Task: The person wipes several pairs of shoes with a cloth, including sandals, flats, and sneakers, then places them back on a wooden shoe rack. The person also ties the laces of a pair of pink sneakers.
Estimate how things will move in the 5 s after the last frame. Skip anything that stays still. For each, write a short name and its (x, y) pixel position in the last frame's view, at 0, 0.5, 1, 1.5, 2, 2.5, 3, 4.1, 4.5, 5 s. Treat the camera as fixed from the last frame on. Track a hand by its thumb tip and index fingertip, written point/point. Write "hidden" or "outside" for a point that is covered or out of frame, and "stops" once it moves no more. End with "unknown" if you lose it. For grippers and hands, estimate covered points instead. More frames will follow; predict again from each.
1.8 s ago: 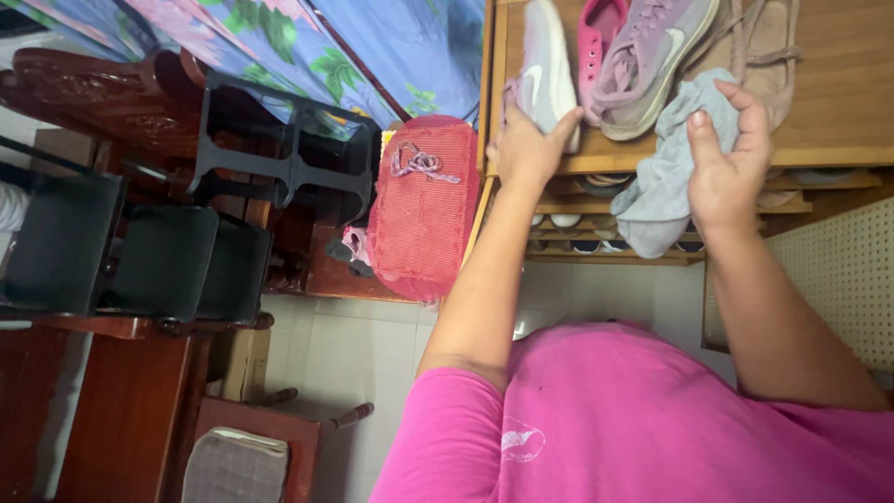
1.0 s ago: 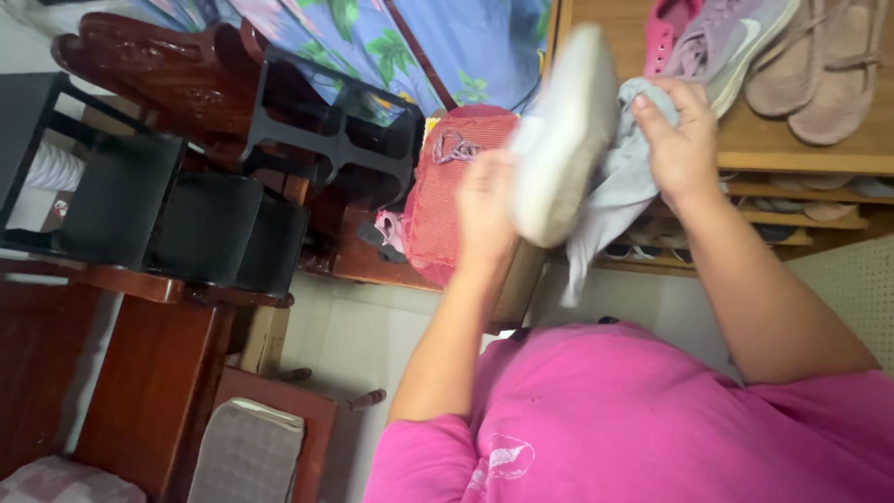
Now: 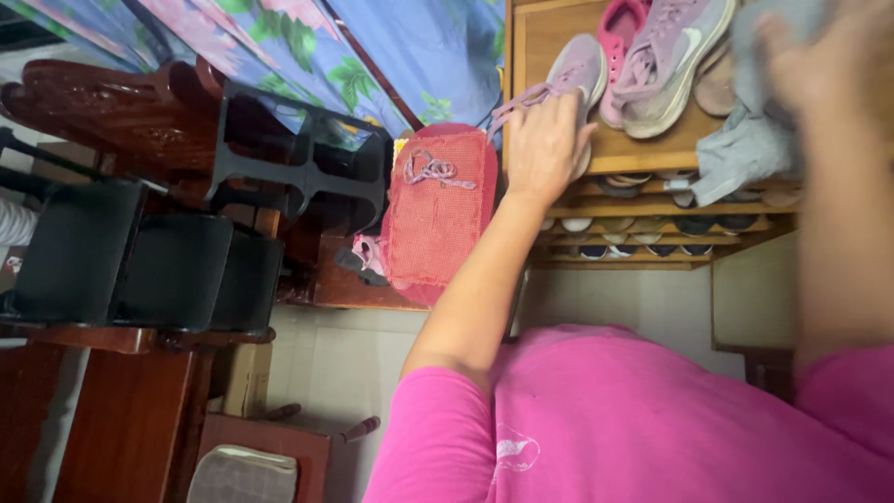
lilac sneaker with white sole: (570, 95) (562, 110) (546, 163) (536, 293) (573, 268) (577, 255) (590, 234) (597, 225) (592, 217) (612, 204)
lilac sneaker with white sole: (673, 59) (674, 66) (620, 142) (660, 290) (644, 233) (646, 217) (646, 209) (633, 211) (646, 208) (650, 202)
light gray cloth: (761, 112) (783, 153) stops
left hand: (594, 124)/(575, 89) (581, 173)/(548, 144) (564, 237)/(530, 212) (511, 348)/(498, 310) (563, 318)/(551, 283) (577, 304)/(561, 277) (602, 282)/(580, 257) (610, 251)/(582, 241) (603, 243)/(580, 232) (615, 209)/(604, 198)
right hand: (754, 53)/outside (630, 131)/(656, 110) (626, 214)/(644, 186) (716, 323)/(711, 303) (642, 256)/(658, 232) (644, 214)/(658, 206) (596, 263)/(607, 248) (648, 199)/(655, 190) (648, 208)/(661, 194) (651, 215)/(669, 191)

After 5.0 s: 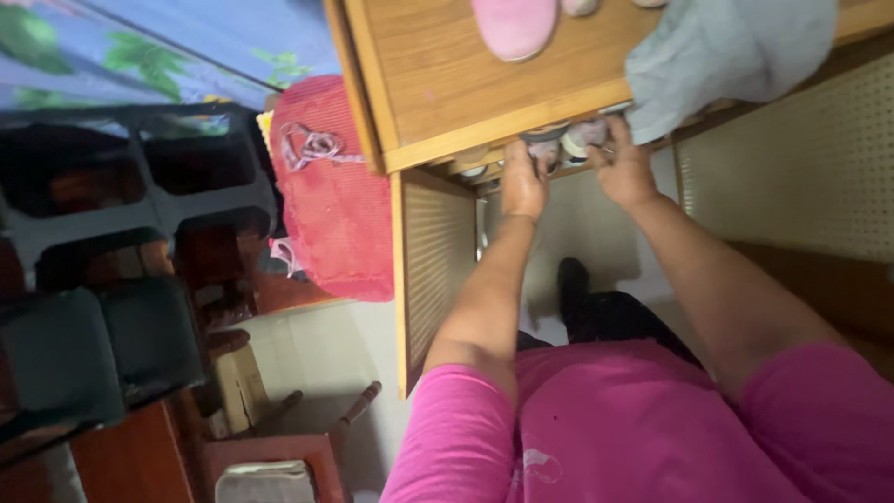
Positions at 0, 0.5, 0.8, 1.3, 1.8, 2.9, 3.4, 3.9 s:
lilac sneaker with white sole: (584, 138) (580, 136) (579, 135) (583, 156) (590, 186) stops
light gray cloth: (733, 56) (733, 56) (733, 56) (733, 56) (733, 56) (733, 56) (733, 56) (711, 106)
pink laceless canvas shoe: (578, 7) (578, 7) (578, 7) (578, 7) outside (519, 208) (491, 243) (470, 223)
left hand: (547, 155)/(531, 145) (538, 145)/(537, 142) (542, 143)/(540, 135) (515, 273)/(503, 245) (491, 319)/(477, 285) (502, 219)/(513, 221) (479, 256)/(492, 245) (438, 246)/(467, 226)
right hand: (589, 151)/(603, 116) (586, 131)/(591, 118) (586, 134)/(595, 122) (573, 191)/(572, 163) outside (587, 206)/(569, 180) (557, 223)/(547, 185) (784, 1)/outside

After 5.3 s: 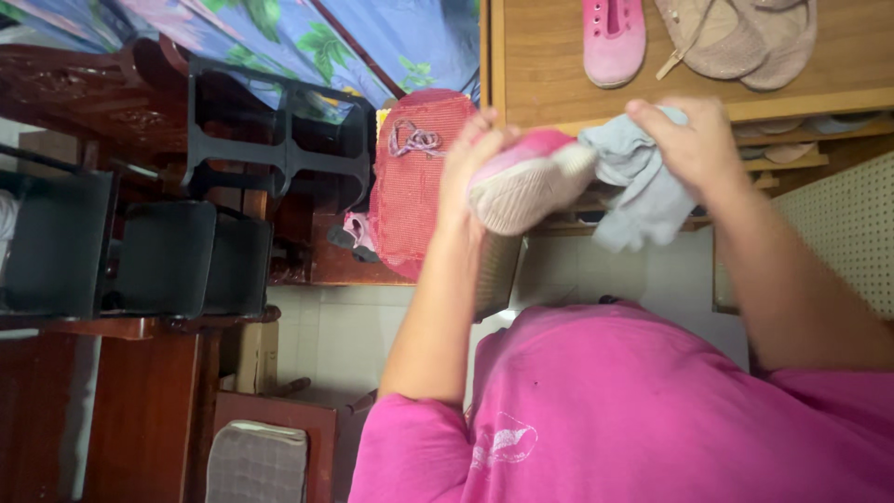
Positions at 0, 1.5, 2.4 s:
light gray cloth: (643, 175) (772, 201) (762, 264)
pink laceless canvas shoe: (528, 179) (549, 60) (549, 60)
pink laceless canvas shoe: (613, 36) (631, 98) (629, 191)
left hand: (507, 132)/(500, 114) (640, 125)/(634, 121) (633, 208)/(627, 210)
right hand: (628, 114)/(631, 122) (652, 168)/(654, 137) (660, 241)/(661, 222)

